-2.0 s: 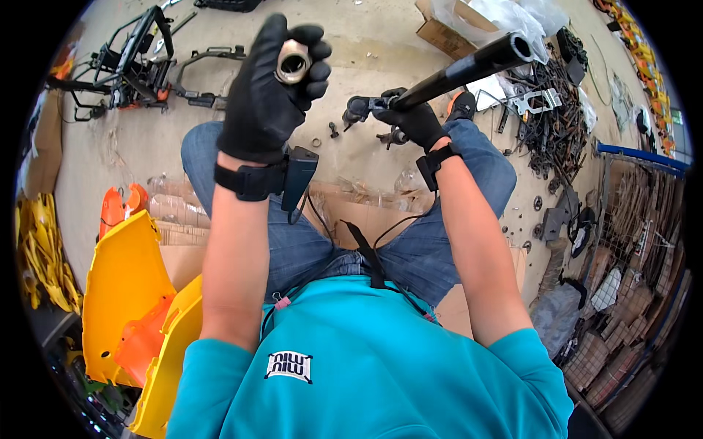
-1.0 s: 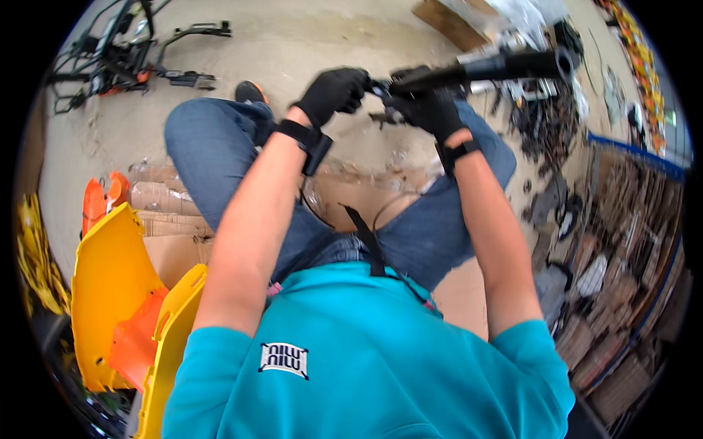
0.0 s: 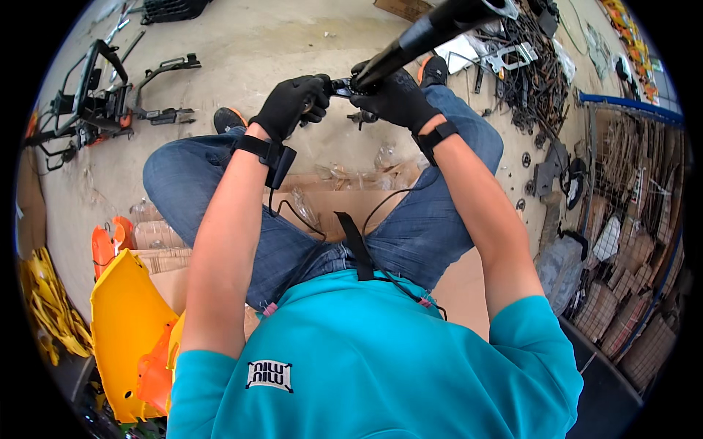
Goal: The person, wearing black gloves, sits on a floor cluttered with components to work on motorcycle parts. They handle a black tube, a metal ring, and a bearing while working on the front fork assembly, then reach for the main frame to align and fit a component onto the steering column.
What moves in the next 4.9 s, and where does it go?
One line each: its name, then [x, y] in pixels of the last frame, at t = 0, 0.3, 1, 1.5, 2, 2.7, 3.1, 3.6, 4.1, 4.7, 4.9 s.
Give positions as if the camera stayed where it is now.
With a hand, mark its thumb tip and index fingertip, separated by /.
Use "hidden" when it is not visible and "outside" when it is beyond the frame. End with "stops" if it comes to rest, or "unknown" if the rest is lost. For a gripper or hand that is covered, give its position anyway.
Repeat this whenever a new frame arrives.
black front fork with steering tube: [360, 85] [366, 82] [362, 90] [365, 90] [387, 82] [382, 92] [364, 91] [362, 84] [367, 77] [378, 77] [376, 76]
caged ball bearing ring: hidden [360, 81] [392, 66] [469, 27] [300, 116] [310, 102] [311, 103] hidden hidden hidden hidden
left hand: [317, 79]/[330, 87] [320, 79]/[327, 92] [314, 74]/[331, 86] [309, 75]/[328, 84] [307, 80]/[311, 83] [310, 82]/[323, 82] [312, 85]/[327, 82] [263, 110]/[269, 115] [301, 143]/[289, 137] [290, 143]/[284, 137] [286, 143]/[279, 137]
right hand: [355, 98]/[361, 85] [357, 95]/[365, 77] [383, 88]/[392, 49] [425, 51]/outside [294, 133]/[289, 91] [309, 126]/[311, 97] [359, 111]/[364, 80] [353, 101]/[349, 72] [365, 91]/[364, 64] [376, 92]/[368, 65] [374, 90]/[368, 63]

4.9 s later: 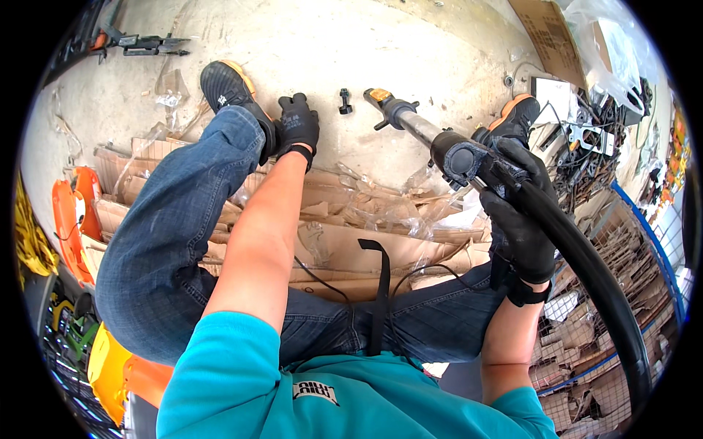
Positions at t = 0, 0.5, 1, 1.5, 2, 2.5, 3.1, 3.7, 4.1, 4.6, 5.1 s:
black front fork with steering tube: [505, 181] [507, 176] [508, 177] [507, 176] [515, 166] [511, 170] [503, 73] [439, 33] hidden hidden hidden
large metal hex nut: hidden hidden [324, 118] [331, 117] [339, 116] [347, 114] hidden hidden hidden hidden hidden
left hand: [310, 113]/[304, 101] [299, 111]/[290, 100] [329, 97]/[346, 101] [334, 105]/[327, 107] [358, 107]/[341, 104] [350, 92]/[354, 98] outside unknown
right hand: [491, 201]/[507, 146] [488, 196]/[508, 144] [489, 194]/[508, 145] [489, 194]/[505, 146] [498, 187]/[515, 142] [487, 187]/[504, 142] [476, 94]/[480, 53] [430, 70]/[417, 25] unknown

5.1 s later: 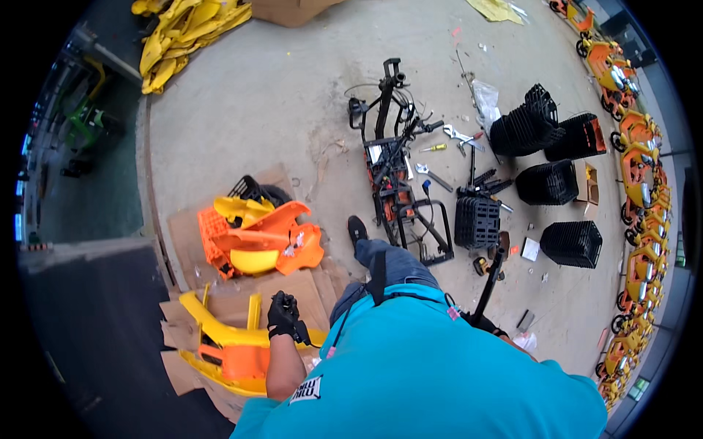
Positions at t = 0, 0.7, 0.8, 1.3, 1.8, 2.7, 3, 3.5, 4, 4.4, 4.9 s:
black front fork with steering tube: [477, 316] [442, 285] [430, 271] [370, 107] [378, 40] [327, 41] [315, 24] [330, 32] [352, 50] [354, 68] [358, 76]
short black bolt: hidden hidden hidden hidden outside hidden hidden hidden hidden hidden [405, 92]
left hand: [281, 292]/[285, 297] [237, 145]/[237, 149] [230, 126]/[230, 130] [244, 41]/[246, 41] outside outside outside [407, 31]/[405, 37] [393, 83]/[389, 87] [391, 88]/[388, 87] [401, 91]/[396, 99]
right hand: [460, 318]/[462, 316] [426, 291]/[428, 285] [406, 277]/[412, 266] [353, 105]/[371, 107] [365, 40]/[376, 40] [323, 35]/[330, 42] [314, 17]/[319, 27] [333, 27]/[334, 40] [358, 45]/[354, 58] [359, 61]/[356, 74] [358, 68]/[360, 82]

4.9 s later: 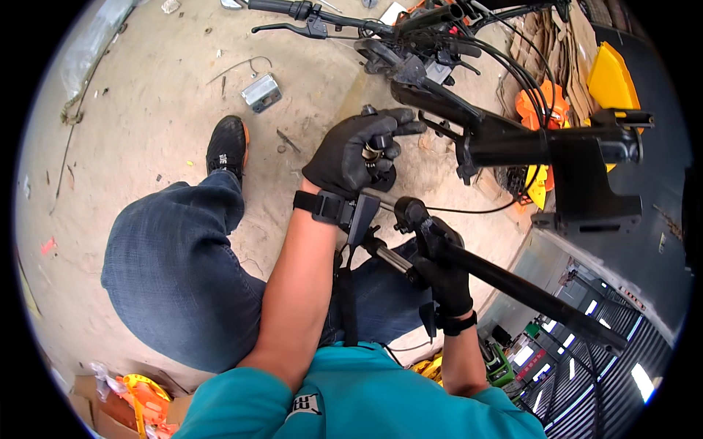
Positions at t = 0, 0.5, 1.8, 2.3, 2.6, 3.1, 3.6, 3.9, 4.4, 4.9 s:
black front fork with steering tube: [437, 243] [437, 243] [447, 223] [456, 229] [454, 229] [440, 220] [457, 224] [457, 224] [455, 217] [454, 218]
left hand: [388, 123]/[407, 117] [394, 146]/[408, 133] [574, 317]/[592, 265] [507, 300]/[546, 280] [521, 312]/[563, 301] [515, 288]/[563, 266] [509, 282]/[548, 266] [542, 270]/[581, 271] [482, 296]/[515, 272] [385, 209]/[389, 192]
right hand: [417, 265]/[431, 225] [421, 258]/[431, 219] [426, 239]/[442, 208] [457, 238]/[462, 212] [458, 235]/[449, 213] [437, 231]/[444, 211] [459, 235]/[462, 211] [456, 237]/[459, 212] [446, 229]/[452, 200] [438, 235]/[450, 206]

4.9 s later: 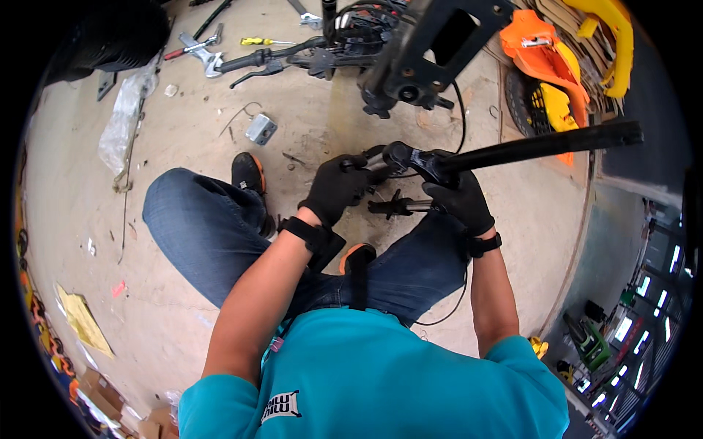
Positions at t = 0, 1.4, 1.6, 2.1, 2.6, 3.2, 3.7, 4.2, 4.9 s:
black front fork with steering tube: [442, 167] [430, 168] [431, 168] [432, 166] [445, 164] [452, 167] [456, 172] stops
short black bolt: hidden hidden hidden hidden [305, 158] hidden hidden [245, 141] [245, 142]
left hand: [364, 178]/[369, 164] [357, 163]/[365, 155] [351, 146]/[360, 140] [309, 114]/[342, 118] [294, 141]/[306, 139] [258, 133]/[259, 135] [245, 141]/[241, 139] [247, 144]/[239, 143] [244, 150]/[236, 143]
right hand: [429, 188]/[434, 157] [421, 191]/[424, 166] [419, 192]/[422, 167] [422, 186]/[425, 161] [430, 186]/[431, 167] [436, 186]/[440, 174] [440, 189]/[443, 170] [449, 191]/[452, 186] [448, 189]/[452, 180]

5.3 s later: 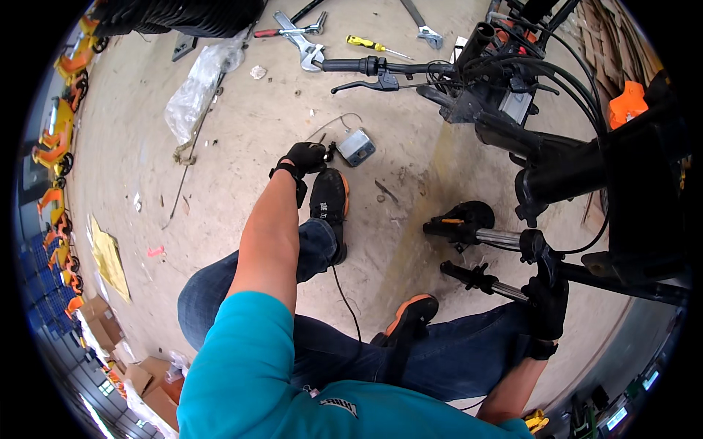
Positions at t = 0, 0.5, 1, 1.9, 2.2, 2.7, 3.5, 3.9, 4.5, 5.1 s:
black front fork with steering tube: [551, 267] [550, 267] [550, 266] [545, 258] [543, 256] [545, 263] [541, 259] stops
left hand: [326, 158]/[327, 156] [325, 155]/[325, 150] [322, 141]/[321, 142] unknown
right hand: [534, 282]/[540, 275] [533, 286]/[541, 263] [529, 279]/[535, 264] [529, 274]/[539, 248] [526, 273]/[537, 247] [530, 279]/[542, 249] [527, 277]/[534, 253] stops

